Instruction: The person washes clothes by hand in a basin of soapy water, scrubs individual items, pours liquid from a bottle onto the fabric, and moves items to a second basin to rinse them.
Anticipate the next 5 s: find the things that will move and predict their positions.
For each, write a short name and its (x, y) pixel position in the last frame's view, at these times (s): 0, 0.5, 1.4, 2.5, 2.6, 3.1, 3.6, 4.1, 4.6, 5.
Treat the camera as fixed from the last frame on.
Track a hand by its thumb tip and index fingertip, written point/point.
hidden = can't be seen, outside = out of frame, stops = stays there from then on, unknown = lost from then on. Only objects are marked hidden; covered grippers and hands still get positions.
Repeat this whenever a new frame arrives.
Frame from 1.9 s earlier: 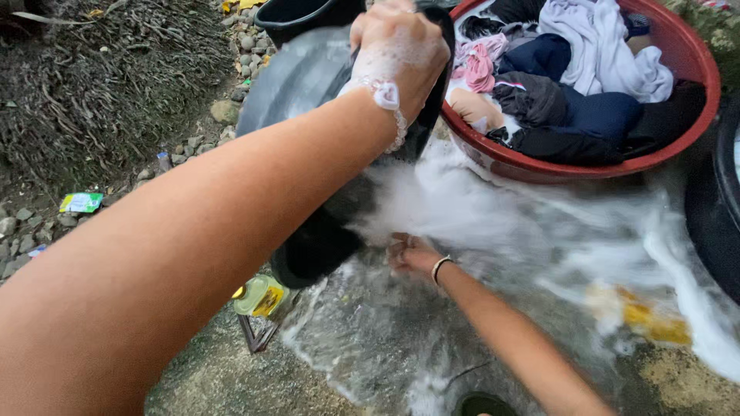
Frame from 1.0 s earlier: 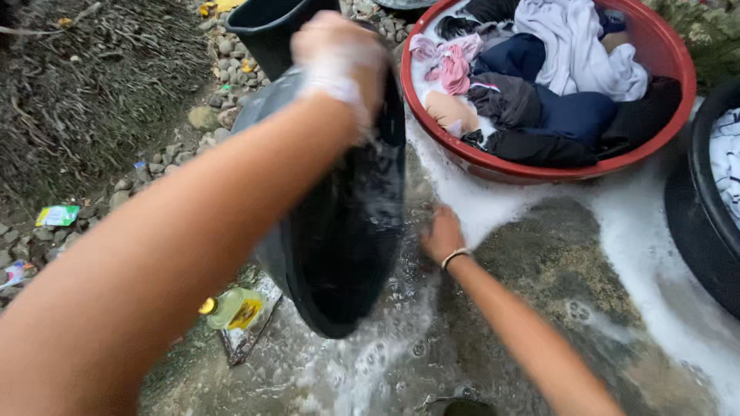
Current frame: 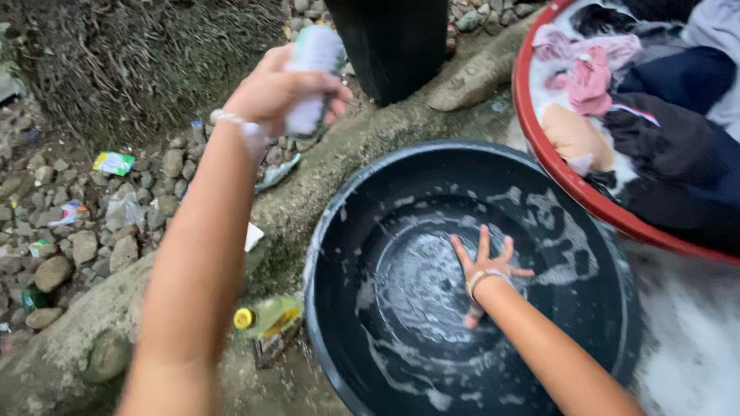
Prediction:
dark round wash basin: (468, 289) (475, 278) (432, 257) stops
white and green scrub brush: (312, 79) (297, 198) stops
beige garment: (576, 139) (576, 139) hidden hidden (580, 119) hidden hidden hidden hidden (582, 143)
left hand: (321, 99)/(324, 83) (306, 209)/(291, 197) (416, 142)/(429, 105) (571, 133)/(556, 119) (597, 116)/(576, 104) (550, 134)/(548, 127) (594, 173)/(600, 126) (594, 146)/(583, 134) (584, 173)/(574, 158) (388, 22)/outside
right hand: (465, 325)/(450, 232) (464, 324)/(453, 232) (551, 163)/(553, 139) (572, 165)/(583, 149) (578, 157)/(587, 146) (566, 190)/(562, 180) (576, 212)/(577, 211) (589, 192)/(602, 191) (579, 203)/(581, 204) (591, 146)/(594, 155)

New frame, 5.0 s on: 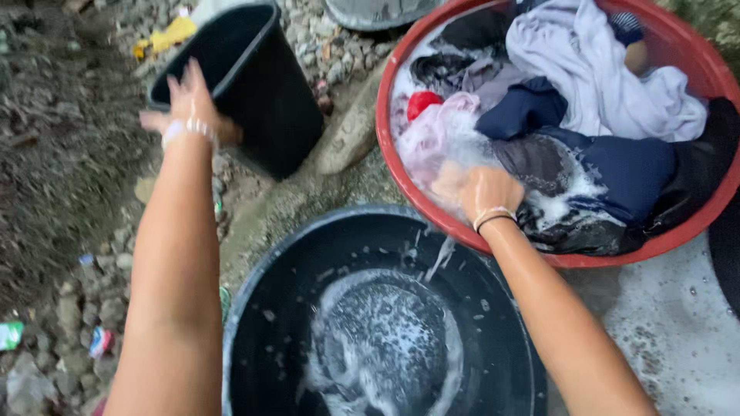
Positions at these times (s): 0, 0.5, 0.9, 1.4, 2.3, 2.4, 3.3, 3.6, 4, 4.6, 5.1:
black rectangular bucket: (245, 90) (183, 72) outside hidden hidden hidden hidden hidden hidden hidden hidden
left hand: (240, 124)/(197, 59) (224, 122)/(221, 113) (498, 31)/(490, 26) outside outside unknown
right hand: (461, 180)/(468, 185) (502, 211)/(509, 215) (600, 236)/(594, 213) outside unknown

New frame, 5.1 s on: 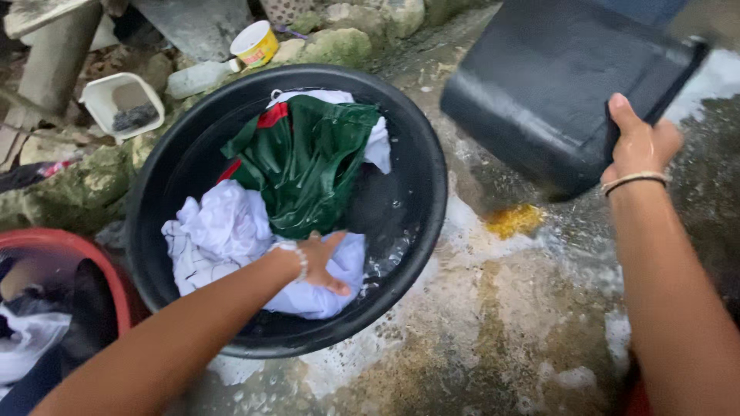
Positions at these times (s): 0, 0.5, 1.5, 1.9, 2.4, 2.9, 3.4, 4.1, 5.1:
black rectangular bucket: (567, 92) (551, 139) (397, 185) stops
white garment with black lines: (199, 263) (199, 263) (213, 263) (221, 230) (291, 213) (198, 199) (290, 233) (224, 207) (275, 231)
pale lavender-blue garment: (321, 280) (321, 268) (241, 296) stops
left hand: (346, 290)/(343, 227) (340, 268)/(320, 223) (311, 245)/(312, 223) (300, 251)/(274, 225) (329, 241)/(325, 238) (243, 191)/(241, 159) (285, 225)/(283, 206) (342, 179)/(352, 180) (282, 234)/(265, 197)
right hand: (618, 98)/(631, 99) (538, 149)/(564, 142) (341, 234)/(344, 230) (306, 237)/(291, 223) (339, 229)/(341, 200) (339, 165)/(333, 148) (383, 194)/(386, 172) (347, 183)/(335, 194) (356, 214)/(383, 180)

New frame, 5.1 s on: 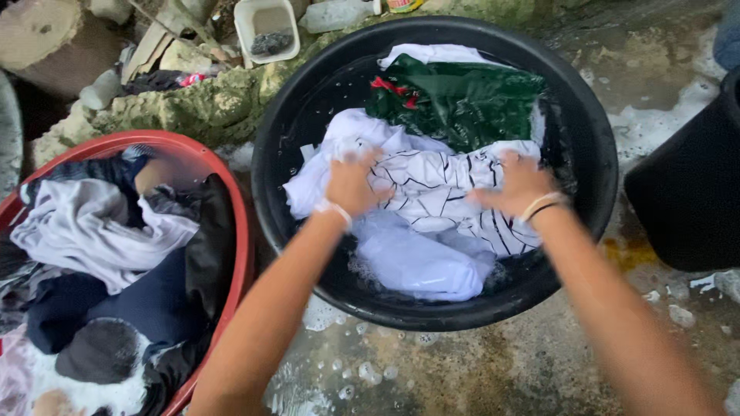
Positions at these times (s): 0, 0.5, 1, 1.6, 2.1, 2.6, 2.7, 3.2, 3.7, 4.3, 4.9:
white garment with black lines: (445, 191) (432, 202) (407, 163) (453, 185) (415, 168) (415, 166) (426, 169) (484, 191) (462, 181) (459, 118) (497, 183)
left hand: (388, 194)/(379, 153) (335, 188)/(346, 168) (368, 57)/(375, 62) (390, 131)/(391, 121) (371, 121)/(369, 102) (334, 165)/(357, 69) (335, 186)/(360, 107) (406, 205)/(425, 188) (390, 168)/(402, 167) (395, 35)/outside (449, 201)/(449, 165)
right hand: (475, 191)/(508, 161) (494, 214)/(518, 197) (395, 167)/(409, 136) (515, 104)/(502, 133) (462, 153)/(463, 150) (454, 162)/(427, 125) (454, 160)/(444, 126) (456, 228)/(455, 193) (469, 176)/(478, 172) (581, 91)/(571, 74) (477, 203)/(468, 186)

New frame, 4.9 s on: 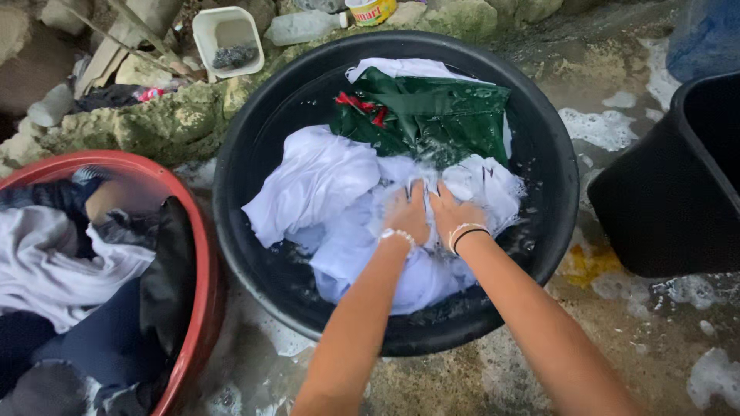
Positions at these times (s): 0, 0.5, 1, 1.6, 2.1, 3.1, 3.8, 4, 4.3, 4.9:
white garment with black lines: (462, 196) (452, 203) (439, 170) (466, 144) (413, 192) (513, 138) (412, 191) (411, 186) (439, 89) (410, 158)
left hand: (418, 216)/(416, 180) (430, 215)/(428, 199) (468, 63)/(473, 29) (402, 139)/(386, 121) (419, 219)/(404, 201) (429, 112)/(427, 100) (386, 223)/(383, 208) (378, 178)/(376, 158) (444, 35)/(453, 30) (361, 200)/(390, 169)
right hand: (444, 217)/(435, 200) (457, 228)/(445, 208) (461, 89)/(455, 82) (561, 114)/(555, 83) (438, 207)/(440, 189) (676, 59)/(707, 19) (428, 217)/(410, 201) (429, 228)/(418, 201) (404, 205)/(430, 117) (439, 132)/(418, 118)

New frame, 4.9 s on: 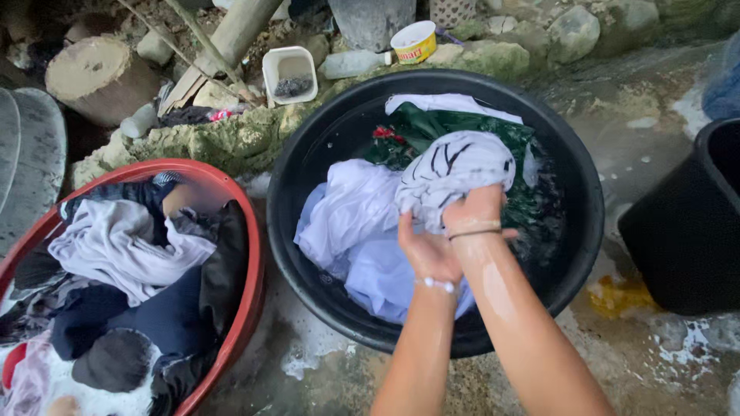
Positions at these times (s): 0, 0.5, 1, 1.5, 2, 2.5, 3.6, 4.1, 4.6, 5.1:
white garment with black lines: (453, 173) (408, 170) (416, 217) (415, 250) (451, 234) outside hidden hidden hidden hidden
pale lavender-blue garment: (387, 277) (387, 277) (387, 277) (387, 277) (387, 277) (464, 275) (458, 201) (455, 229) (449, 198) (451, 209)
left hand: (404, 209)/(433, 183) (367, 115)/(385, 93) (398, 165)/(424, 194) (460, 221)/(443, 233) (467, 194)/(457, 209) (459, 216)/(429, 214) (418, 235)/(412, 206) (487, 196)/(462, 166) (424, 264)/(417, 228) (399, 248)/(400, 231)
right hand: (482, 152)/(463, 138) (471, 188)/(440, 166) (406, 208)/(424, 217) (358, 280)/(357, 263) (446, 223)/(452, 227) outside (563, 122)/(515, 149) (477, 192)/(462, 192) (420, 285)/(447, 231) (464, 260)/(463, 255)

